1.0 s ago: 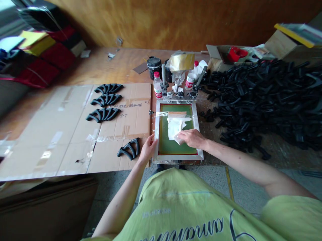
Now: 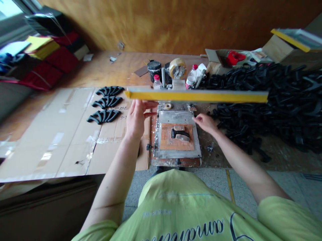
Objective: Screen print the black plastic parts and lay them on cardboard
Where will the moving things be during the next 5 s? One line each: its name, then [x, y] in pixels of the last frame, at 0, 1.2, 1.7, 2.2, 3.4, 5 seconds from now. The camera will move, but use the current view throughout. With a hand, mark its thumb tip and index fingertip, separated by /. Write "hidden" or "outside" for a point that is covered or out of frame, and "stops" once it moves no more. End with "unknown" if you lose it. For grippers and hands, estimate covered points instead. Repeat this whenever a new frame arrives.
screen printing frame with green mesh: [194, 96] [199, 84] [199, 84] hidden hidden [195, 83]
black plastic part: [180, 133] [121, 156] [121, 157] stops
black plastic part: hidden hidden [177, 133] hidden hidden [116, 163]
left hand: [137, 95]/[149, 96] [126, 154]/[127, 162] [131, 92]/[142, 92] unknown
right hand: [189, 124]/[193, 125] [214, 121]/[214, 122] [182, 135]/[177, 133] [197, 116]/[196, 110] [185, 108]/[185, 97] [210, 117]/[212, 114]

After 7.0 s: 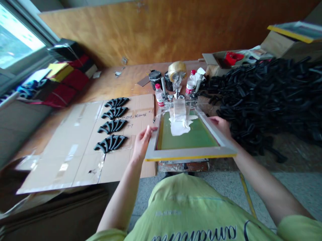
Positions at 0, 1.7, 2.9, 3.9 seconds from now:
screen printing frame with green mesh: [185, 131] [192, 90] [190, 89] [182, 135]
wooden squeegee: [180, 108] hidden hidden [181, 137]
black plastic part: hidden [183, 137] [141, 154] [141, 154]
left hand: [151, 127]/[158, 128] [141, 99]/[153, 102] [142, 127]/[144, 129] [162, 146]/[160, 141]
right hand: [206, 120]/[204, 118] [189, 133]/[192, 133] [204, 135]/[196, 128] [184, 137]/[183, 138]

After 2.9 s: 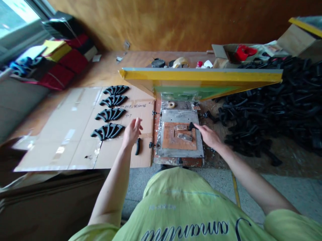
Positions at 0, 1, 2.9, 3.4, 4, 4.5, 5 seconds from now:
screen printing frame with green mesh: [194, 83] [181, 130] [197, 82] [197, 82] [183, 131] [180, 130] [180, 130]
wooden squeegee: hidden [180, 132] hidden hidden [182, 106] [181, 133] [180, 138]
black plastic part: [192, 127] hidden hidden [131, 146] stops
left hand: [140, 118]/[142, 120] [159, 139]/[158, 134] unknown
right hand: [203, 132]/[196, 125] [183, 133]/[181, 134] [231, 134]/[227, 137] [181, 133]/[178, 131] [204, 117]/[201, 110] [182, 133]/[181, 135] [181, 138]/[178, 137]

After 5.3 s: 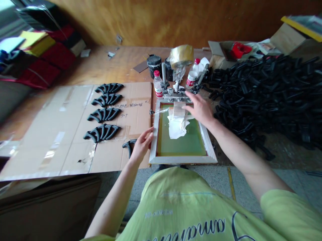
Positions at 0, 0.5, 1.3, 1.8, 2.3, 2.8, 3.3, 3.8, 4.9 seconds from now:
screen printing frame with green mesh: [180, 131] [196, 80] [196, 80] [196, 80] [184, 115] [179, 129] [179, 129] [197, 96] [193, 81]
wooden squeegee: [179, 110] [179, 110] [179, 110] [179, 110] [179, 110] [180, 138] [181, 129] [181, 82] [181, 82]
black plastic part: hidden [179, 131] hidden hidden [124, 153] stops
black plastic part: hidden hidden [224, 135] [179, 131] hidden hidden hidden [181, 132] [118, 156]
left hand: [152, 133]/[154, 129] [146, 102]/[154, 101] unknown
right hand: [187, 105]/[188, 93] [183, 131]/[186, 130] [224, 137]/[219, 132] [181, 130]/[183, 130] [200, 115]/[198, 111] [184, 136]/[181, 137] [179, 131]/[176, 128] [193, 120]/[195, 120] [219, 120]/[220, 121]

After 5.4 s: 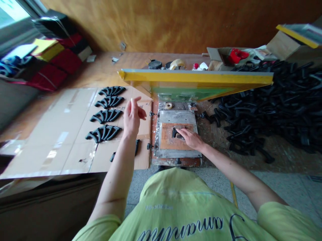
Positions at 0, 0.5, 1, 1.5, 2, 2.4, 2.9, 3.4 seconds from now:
screen printing frame with green mesh: [190, 84] [180, 130] [178, 131] [178, 131] [195, 104] [207, 81] stops
wooden squeegee: [178, 85] [178, 85] [175, 135] [178, 132] [177, 90] hidden hidden hidden
black plastic part: [177, 133] hidden hidden hidden [180, 132] [177, 129] [111, 161] hidden
left hand: [133, 101]/[142, 103] [149, 130]/[154, 129] [157, 139]/[155, 135] [157, 139]/[155, 134] [138, 97]/[148, 100] [164, 122]/[169, 126] [119, 156]/[124, 159] unknown
right hand: [185, 135]/[177, 130] [198, 121]/[195, 119] [182, 136]/[178, 137] [178, 136]/[175, 135] [197, 112]/[198, 114] [179, 133]/[181, 133] [212, 118]/[210, 115] [210, 121]/[211, 115]

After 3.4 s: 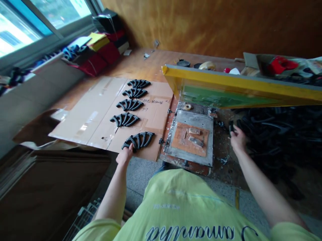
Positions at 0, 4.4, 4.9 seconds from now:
screen printing frame with green mesh: [236, 88] [220, 92] [195, 135]
black plastic part: [232, 128] [197, 135] hidden
right hand: [231, 132]/[232, 126] [242, 140]/[248, 135] [208, 119]/[214, 107]

